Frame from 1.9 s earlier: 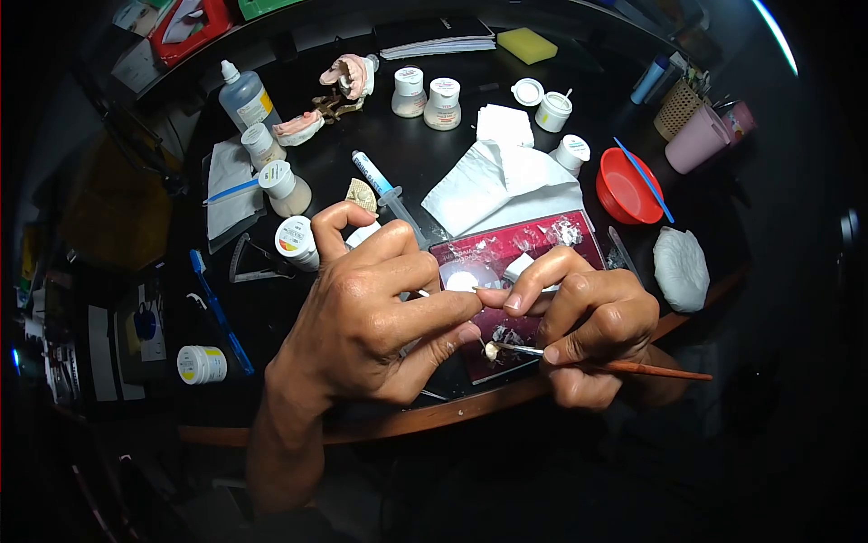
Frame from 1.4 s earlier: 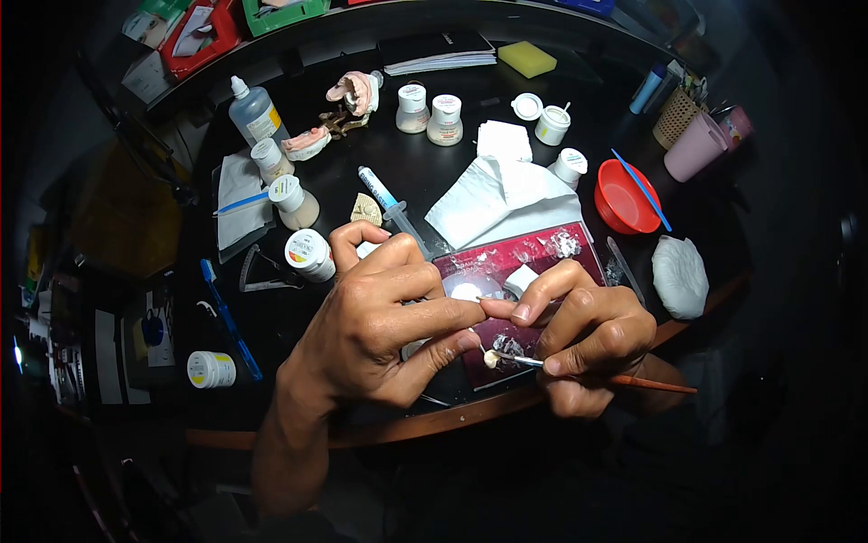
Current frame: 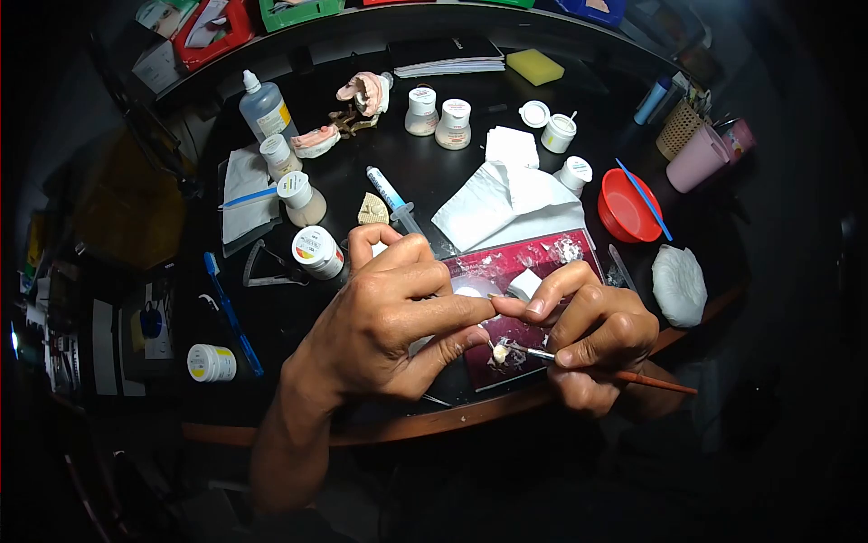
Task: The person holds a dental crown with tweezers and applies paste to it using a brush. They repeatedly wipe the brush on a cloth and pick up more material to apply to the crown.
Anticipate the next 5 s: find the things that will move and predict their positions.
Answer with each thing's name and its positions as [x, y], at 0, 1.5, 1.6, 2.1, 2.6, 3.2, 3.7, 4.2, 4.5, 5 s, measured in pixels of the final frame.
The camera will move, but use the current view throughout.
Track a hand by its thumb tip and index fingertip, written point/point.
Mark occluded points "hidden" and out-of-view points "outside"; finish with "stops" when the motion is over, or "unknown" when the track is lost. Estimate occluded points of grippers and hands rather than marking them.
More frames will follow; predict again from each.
thin brush with wooden handle: [608, 373] [604, 372] [604, 372] [605, 373] [606, 373] [602, 368] [607, 360] [579, 405] [571, 408] [566, 406]
small ivory dental crown: [500, 352] [504, 349] [504, 349] [504, 349] [503, 350] [503, 340] [504, 335] [489, 291] stops
metal crown-holding tweezers: [453, 310] [452, 311] [453, 311] [452, 311] [452, 311] [450, 305] [437, 290] [414, 265] stops
left hand: [472, 340]/[485, 318] [476, 340]/[488, 311] [476, 339]/[489, 309] [475, 339]/[490, 309] [476, 340]/[491, 310] [473, 334]/[485, 308] [474, 322]/[493, 296] [454, 283]/[460, 256] stops
right hand: [544, 362]/[561, 365] [544, 361]/[559, 364] [544, 360]/[560, 364] [547, 361]/[562, 365] [546, 363]/[561, 363] [547, 360]/[562, 359] [561, 350]/[573, 346] [537, 379]/[543, 378] [528, 388]/[535, 384] [524, 392]/[529, 384]

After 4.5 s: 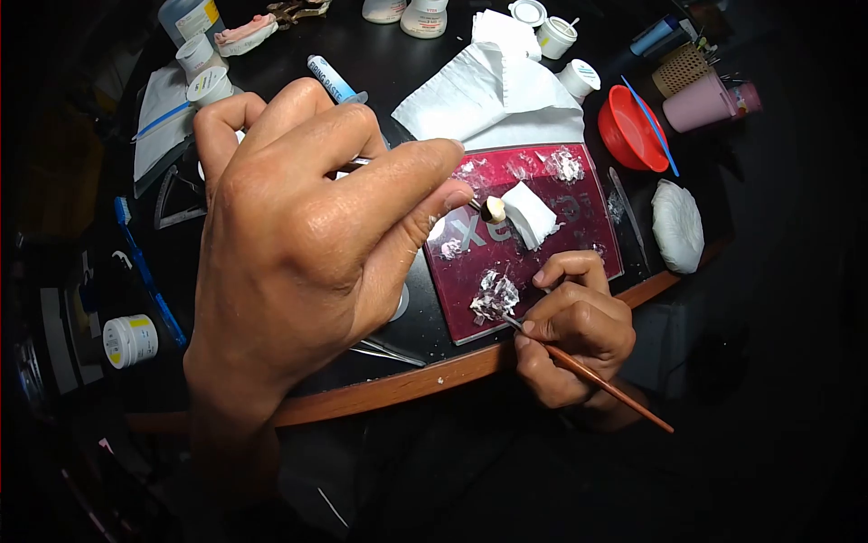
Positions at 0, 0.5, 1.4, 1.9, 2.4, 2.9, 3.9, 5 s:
thin brush with wooden handle: [583, 371] [577, 368] [586, 370] [586, 366] [617, 354] [602, 370] [574, 372] [596, 345]
small ivory dental crown: [495, 209] [494, 209] [491, 207] [490, 208] [497, 226] [485, 210] [487, 205] [495, 242]
metal crown-holding tweezers: [365, 163] [366, 161] [366, 163] [366, 164] [380, 177] [367, 166] [359, 159] [385, 186]
left hand: [436, 194]/[442, 150] [431, 196]/[440, 152] [434, 192]/[446, 155] [434, 194]/[445, 158] [449, 207]/[464, 165] [437, 199]/[448, 158] [425, 189]/[440, 152] [436, 217]/[462, 181]
right hand: [525, 340]/[537, 338] [519, 345]/[529, 338] [522, 343]/[534, 339] [521, 343]/[532, 338] [562, 318]/[585, 310] [548, 339]/[558, 331] [516, 340]/[527, 337] [543, 308]/[558, 302]

